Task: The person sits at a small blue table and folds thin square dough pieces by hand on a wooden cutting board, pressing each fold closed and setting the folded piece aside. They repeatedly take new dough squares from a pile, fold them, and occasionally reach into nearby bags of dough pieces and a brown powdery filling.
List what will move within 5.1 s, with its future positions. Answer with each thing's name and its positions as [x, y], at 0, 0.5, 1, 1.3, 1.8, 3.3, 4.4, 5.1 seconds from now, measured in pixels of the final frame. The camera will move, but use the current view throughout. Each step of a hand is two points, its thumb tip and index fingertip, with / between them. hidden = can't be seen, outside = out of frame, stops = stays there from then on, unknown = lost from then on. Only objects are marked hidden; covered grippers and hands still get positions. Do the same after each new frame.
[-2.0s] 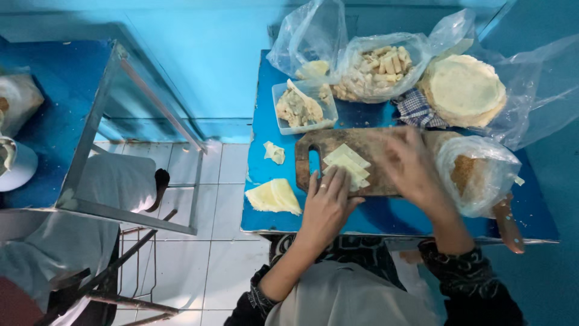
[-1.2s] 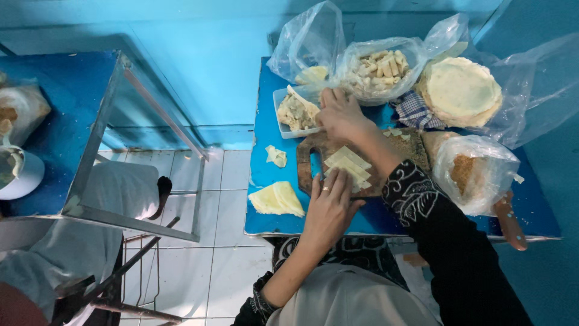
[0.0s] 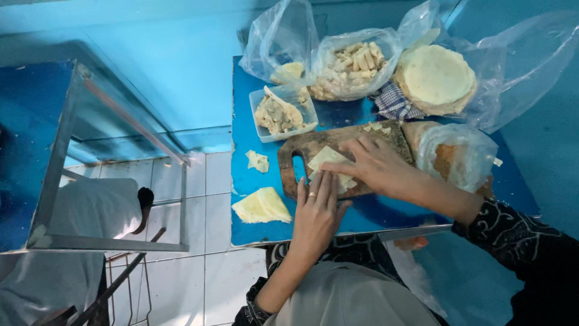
thin pale dough wrapper: [348, 205] [348, 205] [348, 205] [348, 205] [348, 205] [315, 83] [300, 65] [298, 66]
left hand: [349, 204]/[333, 176] [343, 192]/[328, 165] [338, 154]/[338, 140] [333, 141]/[333, 133] [334, 142]/[330, 134] [306, 89]/[303, 85] [293, 78]/[293, 71] [297, 76]/[294, 72]
right hand: [354, 193]/[325, 165] [344, 164]/[329, 120] [410, 158]/[391, 140] [431, 126]/[432, 116] [433, 138]/[435, 127] [328, 90]/[332, 88] [307, 75]/[306, 67] [306, 78]/[306, 73]

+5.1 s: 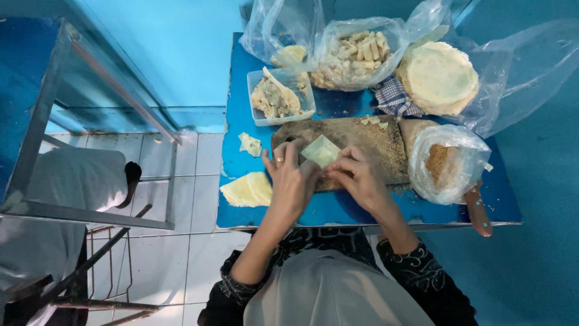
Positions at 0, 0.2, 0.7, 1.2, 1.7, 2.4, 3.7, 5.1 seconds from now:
thin pale dough wrapper: [323, 170] [323, 171] [324, 163] [324, 160] [323, 151] [319, 141] [381, 42] [381, 49]
left hand: [319, 174]/[315, 170] [316, 176]/[312, 174] [320, 165]/[317, 160] [319, 170]/[316, 163] [318, 153]/[315, 145] [310, 152]/[311, 118] [312, 151]/[303, 137] [304, 160]/[296, 149]
right hand: [330, 175]/[330, 168] [332, 182]/[332, 170] [329, 166]/[331, 158] [330, 167]/[333, 159] [330, 157]/[333, 149] [328, 138]/[330, 132] [378, 49]/[380, 41] [387, 55]/[389, 46]

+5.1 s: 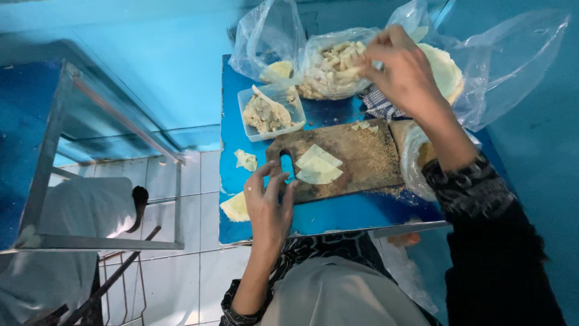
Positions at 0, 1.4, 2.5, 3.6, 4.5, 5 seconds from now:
thin pale dough wrapper: [318, 175] [312, 192] [304, 187] [301, 182] [298, 182] [298, 178]
left hand: [295, 184]/[285, 175] [309, 203]/[305, 197] [302, 201]/[297, 193] [293, 195]/[289, 184] [295, 190]/[290, 186] [295, 188]/[292, 184]
right hand: [361, 75]/[362, 66] [316, 187]/[319, 179] [315, 196]/[315, 185] [312, 190]/[314, 179] [307, 187]/[308, 180] [303, 187]/[304, 174]

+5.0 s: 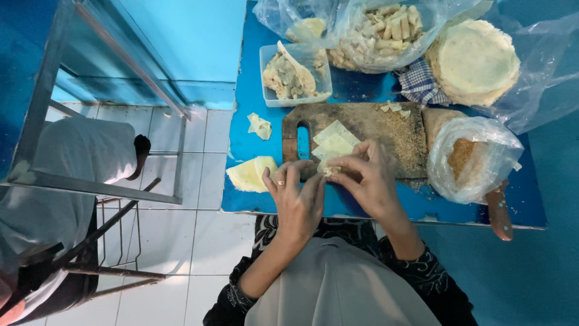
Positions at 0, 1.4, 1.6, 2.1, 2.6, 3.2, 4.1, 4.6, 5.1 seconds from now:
thin pale dough wrapper: [327, 169] [334, 174] [334, 172] [335, 171] [337, 171] [337, 171] [335, 155] [341, 164] [356, 170]
left hand: [323, 180]/[320, 174] [326, 180]/[322, 176] [326, 175]/[322, 170] [330, 177]/[327, 171] [331, 179]/[328, 173] [328, 176]/[323, 166] [327, 156]/[323, 151] [338, 173]/[333, 153] [349, 180]/[346, 171]
right hand: [330, 179]/[333, 165] [338, 177]/[346, 170] [339, 175]/[344, 165] [341, 177]/[344, 166] [346, 178]/[347, 166] [344, 176]/[350, 171] [343, 158]/[342, 148] [348, 168]/[350, 160] [359, 177]/[365, 155]

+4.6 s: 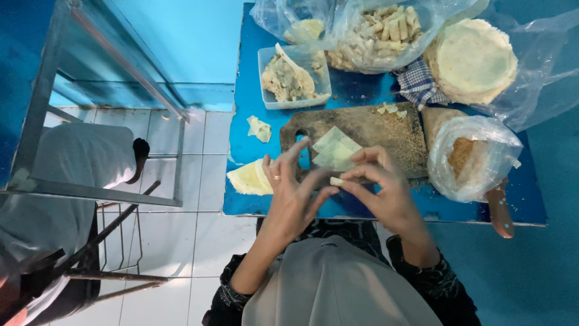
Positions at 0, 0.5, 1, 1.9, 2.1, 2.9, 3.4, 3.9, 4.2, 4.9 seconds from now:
thin pale dough wrapper: [337, 182] [351, 187] [390, 91] hidden hidden hidden hidden hidden hidden hidden
thin pale dough wrapper: [337, 157] [337, 157] [337, 157] [347, 163] [345, 160] [337, 151] [344, 157] [342, 155] [339, 153] [333, 149]
left hand: [334, 191]/[328, 171] [345, 197]/[341, 188] [325, 177]/[323, 160] [333, 164]/[327, 152] [335, 162]/[323, 143] [322, 164]/[317, 163] [327, 166]/[332, 158] [330, 158]/[326, 150] [325, 156]/[325, 149] [323, 151]/[318, 149]
right hand: [344, 186]/[345, 177] [355, 193]/[361, 171] [402, 102]/[404, 91] [448, 180]/[454, 168] [449, 172]/[460, 161] [346, 159]/[352, 146] [359, 160]/[370, 155] [357, 155]/[363, 153] [356, 149]/[358, 144] [342, 167]/[341, 149]

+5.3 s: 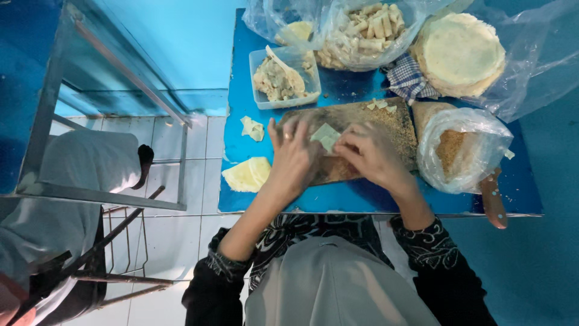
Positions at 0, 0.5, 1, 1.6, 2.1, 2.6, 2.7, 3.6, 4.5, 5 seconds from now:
thin pale dough wrapper: [327, 148] [329, 152] [329, 150] [325, 149] [326, 146] [324, 148] [325, 149] [327, 146] [323, 141] [390, 42]
left hand: [319, 153]/[316, 150] [320, 158]/[320, 154] [324, 152]/[322, 138] [320, 163]/[319, 151] [319, 153]/[320, 149] [316, 158]/[321, 142] [316, 159]/[321, 141] [319, 144]/[316, 140] [311, 151]/[300, 141] [315, 144]/[314, 134]
right hand: [334, 151]/[339, 148] [337, 155]/[337, 149] [336, 151]/[339, 145] [332, 158]/[333, 150] [333, 155]/[337, 145] [337, 151]/[338, 144] [338, 154]/[336, 146] [333, 146]/[335, 135] [331, 145]/[335, 133] [397, 64]/[401, 49]

